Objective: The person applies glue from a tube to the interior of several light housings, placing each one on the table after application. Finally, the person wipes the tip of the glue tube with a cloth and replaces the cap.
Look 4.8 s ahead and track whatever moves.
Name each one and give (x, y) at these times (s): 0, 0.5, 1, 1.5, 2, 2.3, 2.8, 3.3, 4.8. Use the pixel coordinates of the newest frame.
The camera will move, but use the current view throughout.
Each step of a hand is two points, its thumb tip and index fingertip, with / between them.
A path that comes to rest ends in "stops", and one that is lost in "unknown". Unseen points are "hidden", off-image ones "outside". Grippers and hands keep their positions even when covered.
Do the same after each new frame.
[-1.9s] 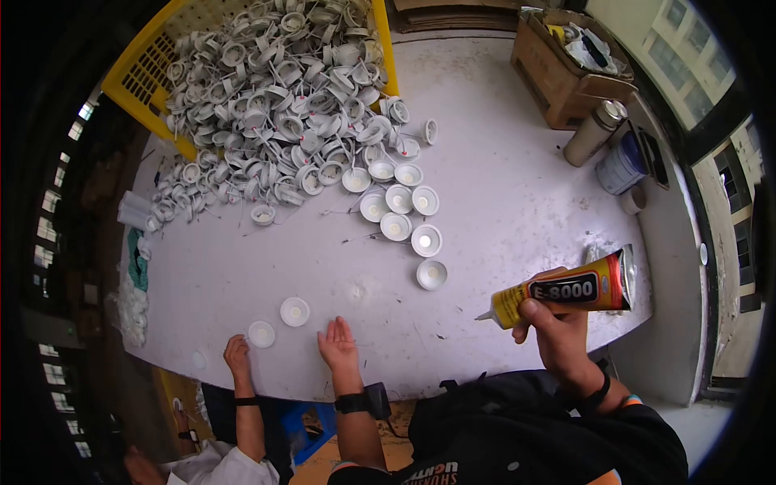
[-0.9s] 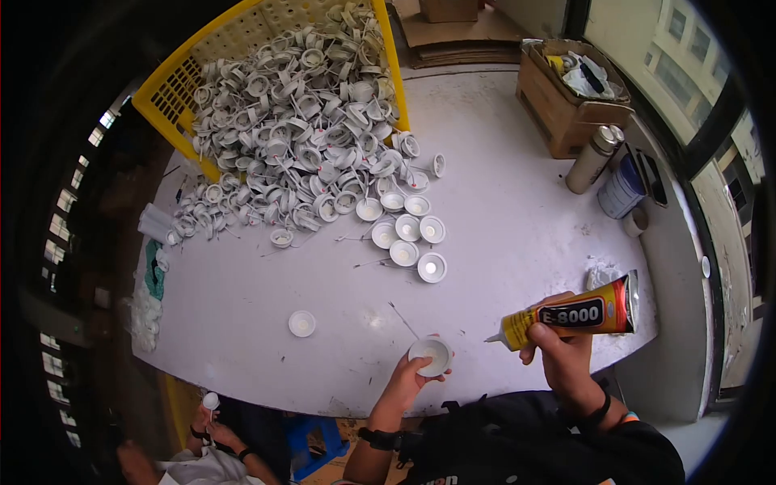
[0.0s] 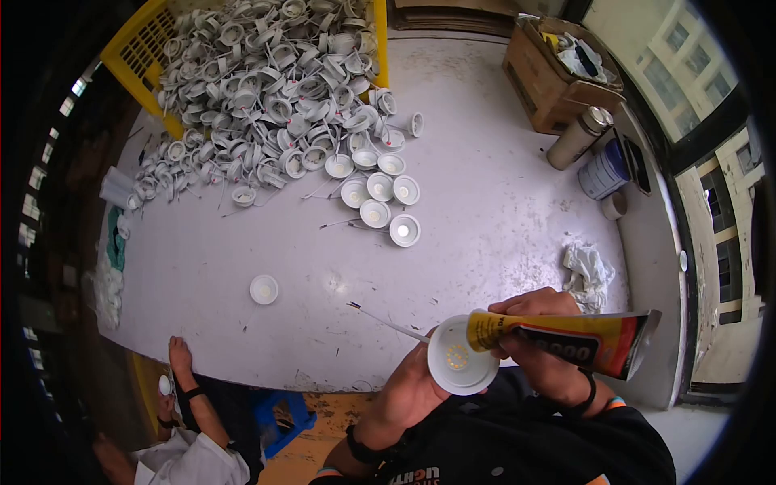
yellow E-8000 glue tube: (563, 339) (556, 343) (561, 358) (546, 342) (550, 322) (545, 297) (543, 262) (551, 245) (554, 341)
white round light housing: (462, 355) (462, 355) (454, 352) (451, 344) (417, 332) (317, 320) (281, 306) stops
left hand: (419, 342)/(465, 323) (418, 344)/(465, 324) (405, 345)/(447, 320) (405, 343)/(446, 317) (378, 332)/(410, 308) (301, 326)/(319, 316) (355, 256)/(362, 258) (368, 230)/(367, 238) unknown
right hand: (501, 344)/(521, 316) (499, 342)/(515, 320) (506, 348)/(519, 320) (483, 364)/(487, 341) (498, 327)/(506, 301) (501, 310)/(510, 292) (505, 272)/(513, 261) (518, 252)/(525, 243) (499, 346)/(507, 315)

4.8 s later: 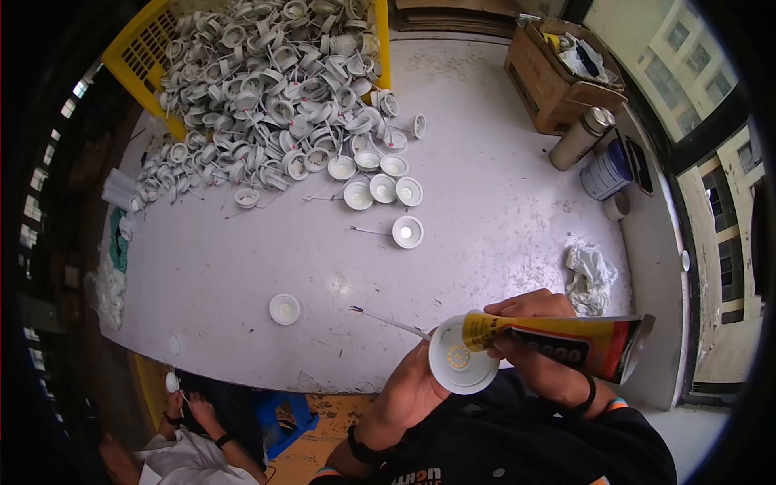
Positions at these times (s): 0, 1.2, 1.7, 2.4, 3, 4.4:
yellow E-8000 glue tube: (558, 342) (539, 325) (534, 304) (548, 282) (565, 254) (576, 329)
white round light housing: hidden (456, 346) (347, 333) (266, 326) (266, 326) hidden
white round light housing: (407, 232) (407, 232) (407, 232) (407, 232) (407, 230) (469, 348)
right hand: (502, 348)/(511, 317) (482, 336)/(487, 313) (493, 314)/(504, 295) (509, 292)/(518, 277) (534, 257)/(538, 247) (521, 335)/(537, 304)

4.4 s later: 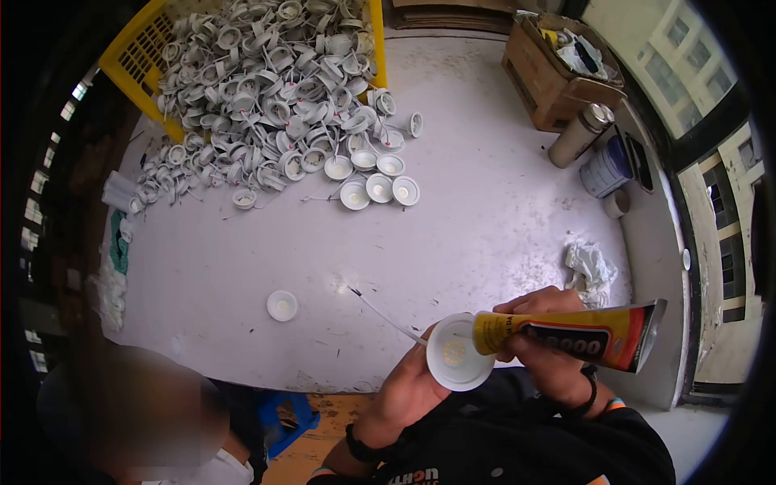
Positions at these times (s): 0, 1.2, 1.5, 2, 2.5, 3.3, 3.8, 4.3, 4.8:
yellow E-8000 glue tube: (567, 336) (555, 346) (555, 366) (533, 320) (535, 303) (524, 261) (526, 225) (534, 244) (570, 301)
white round light housing: (460, 352) (450, 355) (435, 351) (449, 344) (325, 339) (262, 330) stops
white round light housing: (354, 195) (354, 195) (354, 195) (354, 195) (354, 195) (354, 195) (353, 193) (345, 249) (400, 312)
left hand: (419, 341)/(460, 319) (411, 348)/(448, 322) (395, 348)/(431, 320) (406, 339)/(450, 311) (300, 340)/(325, 324) (312, 273)/(318, 269) (353, 198)/(343, 210) (347, 251)/(357, 247) (367, 311)/(407, 289)
right hand: (511, 341)/(528, 309) (493, 343)/(499, 321) (502, 360)/(502, 335) (476, 333)/(481, 307) (492, 316)/(501, 297) (485, 276)/(493, 262) (498, 234)/(499, 231) (505, 253)/(511, 245) (524, 312)/(533, 286)

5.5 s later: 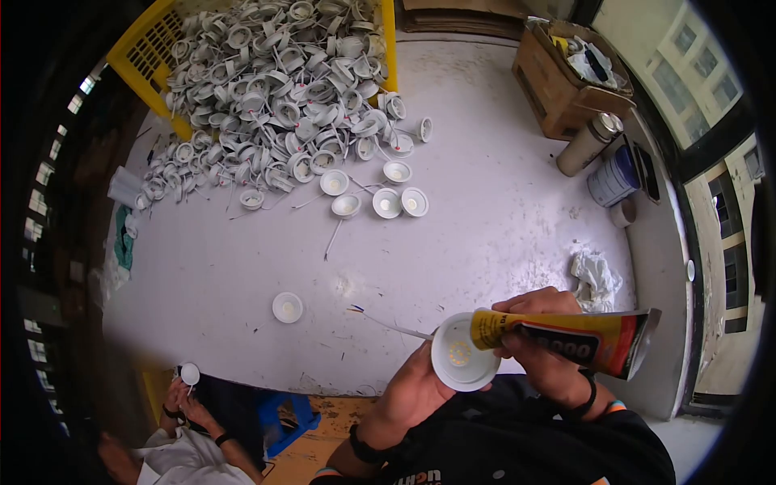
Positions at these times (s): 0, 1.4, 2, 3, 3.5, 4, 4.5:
yellow E-8000 glue tube: (565, 337) (534, 320) (527, 306) (529, 260) (528, 229) (547, 266) (578, 350)
white round light housing: (287, 307) (287, 307) (287, 307) (257, 304) stops
white round light housing: (466, 352) (454, 348) (296, 342) (164, 384) stops
white round light housing: (346, 205) (346, 205) (346, 205) (346, 205) (342, 200) (357, 283) (460, 359)
left hand: (423, 338)/(467, 321) (415, 339)/(459, 318) (279, 347)/(296, 339) (289, 291)/(279, 274) (346, 203)/(355, 211) (360, 287)/(372, 268) (418, 342)/(463, 325)
right hand: (506, 335)/(522, 314) (482, 329)/(490, 305) (487, 316)/(495, 297) (496, 272)/(497, 265) (496, 239)/(501, 234) (514, 274)/(518, 261) (518, 354)/(537, 327)

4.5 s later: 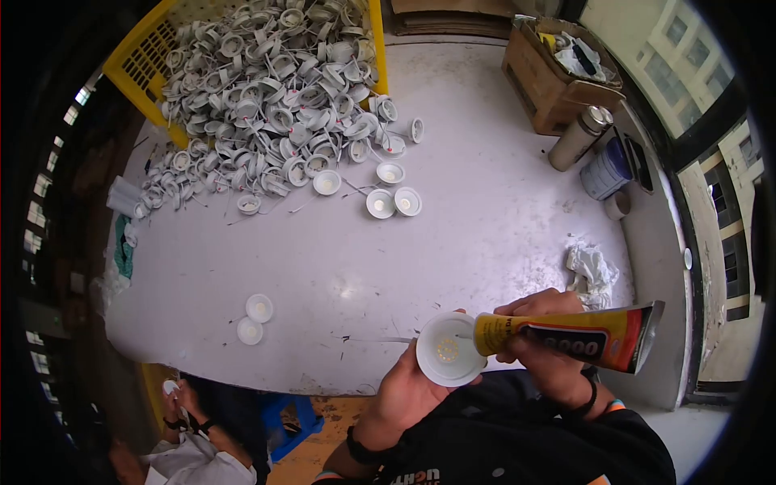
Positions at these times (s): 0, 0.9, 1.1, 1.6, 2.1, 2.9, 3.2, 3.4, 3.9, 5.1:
yellow E-8000 glue tube: (567, 336) (545, 348) (548, 350) (547, 367) (518, 327) (530, 280) (528, 255) (523, 238) (525, 230) (550, 332)
white round light housing: (451, 349) (455, 357) (448, 355) (432, 349) (432, 350) (256, 333) (247, 330) stops
white round light housing: (381, 204) (381, 204) (381, 204) (381, 204) (381, 204) (381, 204) (381, 204) (381, 204) (378, 224) (447, 349)
left hand: (411, 334)/(455, 318) (410, 342)/(455, 325) (405, 345)/(453, 326) (388, 344)/(428, 320) (389, 339)/(428, 313) (245, 342)/(251, 348) (298, 275)/(303, 272) (348, 220)/(351, 224) (372, 225)/(364, 229) (409, 337)/(457, 316)
right hand: (507, 341)/(524, 314) (487, 351)/(492, 322) (489, 341)/(499, 328) (490, 382)/(486, 354) (461, 335)/(473, 313) (493, 292)/(503, 275) (495, 267)/(501, 258) (489, 249)/(496, 243) (493, 241)/(499, 237) (493, 333)/(508, 306)

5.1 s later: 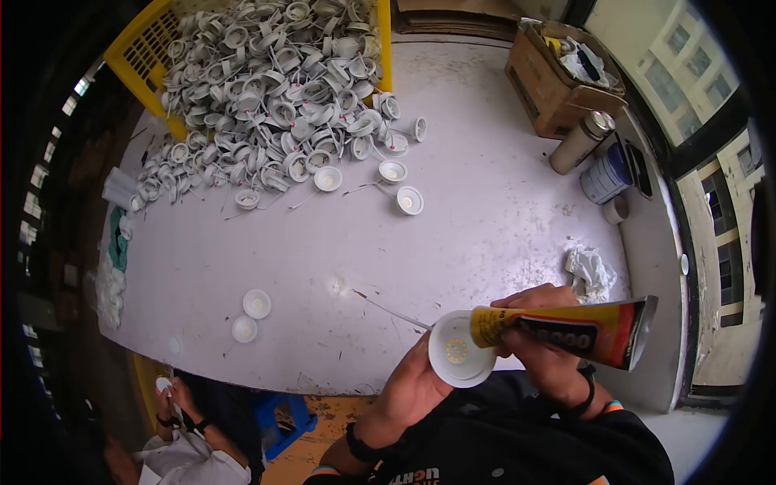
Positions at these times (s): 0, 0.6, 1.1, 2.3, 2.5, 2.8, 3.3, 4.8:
yellow E-8000 glue tube: (563, 331) (559, 342) (554, 353) (537, 279) (543, 263) (546, 239) (554, 234) (563, 323)
white round light housing: (462, 349) (460, 349) (443, 338) (280, 326) (272, 317) stops
white round light housing: (410, 200) (410, 200) (410, 200) (410, 200) (410, 200) (410, 200) (411, 224) (473, 342)
left hand: (421, 337)/(466, 316) (421, 341)/(461, 320) (400, 338)/(436, 310) (270, 338)/(281, 330) (297, 331)/(300, 327) (396, 222)/(392, 226) (411, 229)/(409, 232) (429, 330)/(471, 312)
right hand: (508, 333)/(522, 306) (501, 337)/(509, 313) (489, 377)/(492, 351) (503, 292)/(507, 279) (513, 271)/(512, 264) (518, 246)/(517, 240) (525, 241)/(528, 234) (509, 325)/(521, 302)

